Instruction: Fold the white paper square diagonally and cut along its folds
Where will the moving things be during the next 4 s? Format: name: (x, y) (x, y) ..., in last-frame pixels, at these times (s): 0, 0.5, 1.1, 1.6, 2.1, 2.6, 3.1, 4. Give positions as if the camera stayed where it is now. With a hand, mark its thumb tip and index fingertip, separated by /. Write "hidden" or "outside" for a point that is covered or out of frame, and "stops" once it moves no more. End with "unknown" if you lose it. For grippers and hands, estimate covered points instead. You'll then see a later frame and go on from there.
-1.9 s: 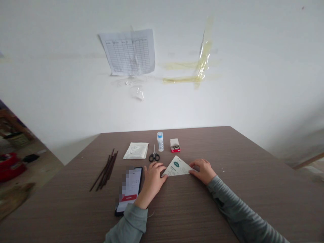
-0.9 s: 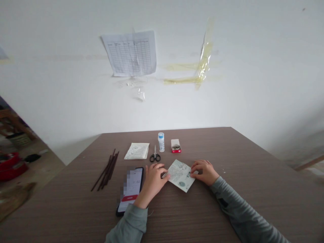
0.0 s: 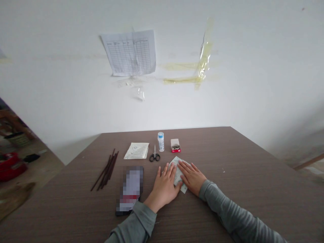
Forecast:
black-handled scissors: (154, 155) (154, 155) (154, 155) (154, 155) (154, 155) (154, 157) (157, 160) (169, 166)
left hand: (180, 182)/(180, 168) (179, 182)/(175, 166) (180, 181)/(173, 165) (175, 176)/(171, 162) (153, 165)/(154, 159) (151, 166)/(154, 165) (154, 167)/(159, 165) (165, 174)/(168, 169)
right hand: (183, 175)/(174, 166) (189, 171)/(183, 162) (193, 170)/(189, 160) (193, 165)/(189, 160) (200, 163)/(194, 161) (199, 163)/(194, 160) (192, 170)/(187, 164) (188, 171)/(181, 165)

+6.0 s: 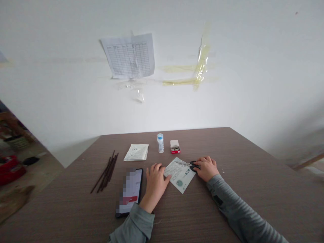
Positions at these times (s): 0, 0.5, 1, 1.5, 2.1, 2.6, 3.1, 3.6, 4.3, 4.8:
white printed paper square: (180, 175) (180, 174) (179, 174) (181, 168) (183, 159) (179, 159) (169, 154) (166, 152) (163, 150) (162, 150)
black-handled scissors: (190, 165) (194, 159) (192, 163) (194, 159) (199, 156) (202, 154) (196, 163) (191, 169) (180, 181) (179, 182)
left hand: (165, 175)/(167, 170) (164, 175)/(166, 170) (163, 175)/(166, 171) (164, 173)/(163, 169) (181, 171)/(176, 172) (181, 172)/(174, 173) (173, 168)/(168, 169) (172, 166)/(166, 167) (170, 164)/(165, 165) (170, 164)/(164, 165)
right hand: (196, 167)/(191, 165) (200, 161)/(194, 160) (195, 167)/(189, 164) (196, 165)/(192, 162) (196, 158)/(197, 159) (197, 157)/(200, 158) (193, 165)/(191, 159) unknown

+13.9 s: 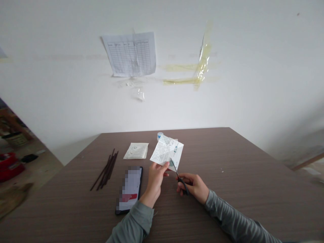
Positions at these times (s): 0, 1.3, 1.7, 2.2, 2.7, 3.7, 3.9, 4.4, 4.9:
black-handled scissors: (179, 177) (179, 177) (179, 177) (179, 177) (179, 176) (179, 176) (179, 177) (180, 178) (188, 173)
right hand: (172, 187)/(175, 182) (172, 186)/(176, 182) (172, 187)/(176, 182) (174, 185)/(175, 182) (173, 185)/(176, 181) (173, 185)/(176, 181) (173, 186)/(176, 182) (174, 187)/(176, 182) (181, 173)/(182, 168)

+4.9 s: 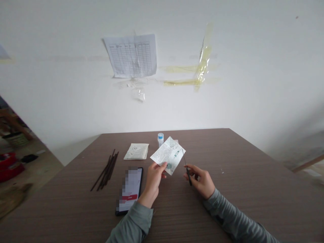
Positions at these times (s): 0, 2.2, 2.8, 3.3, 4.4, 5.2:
white printed paper square: (169, 155) (175, 158) (175, 157) (175, 156) (162, 149) (159, 149)
black-handled scissors: (188, 174) hidden (192, 163) (190, 165) (181, 174) (179, 181)
left hand: (170, 162)/(166, 161) (177, 165)/(172, 167) (181, 171)/(176, 170) (179, 169)/(173, 168) (168, 161)/(164, 162) (165, 161)/(161, 163)

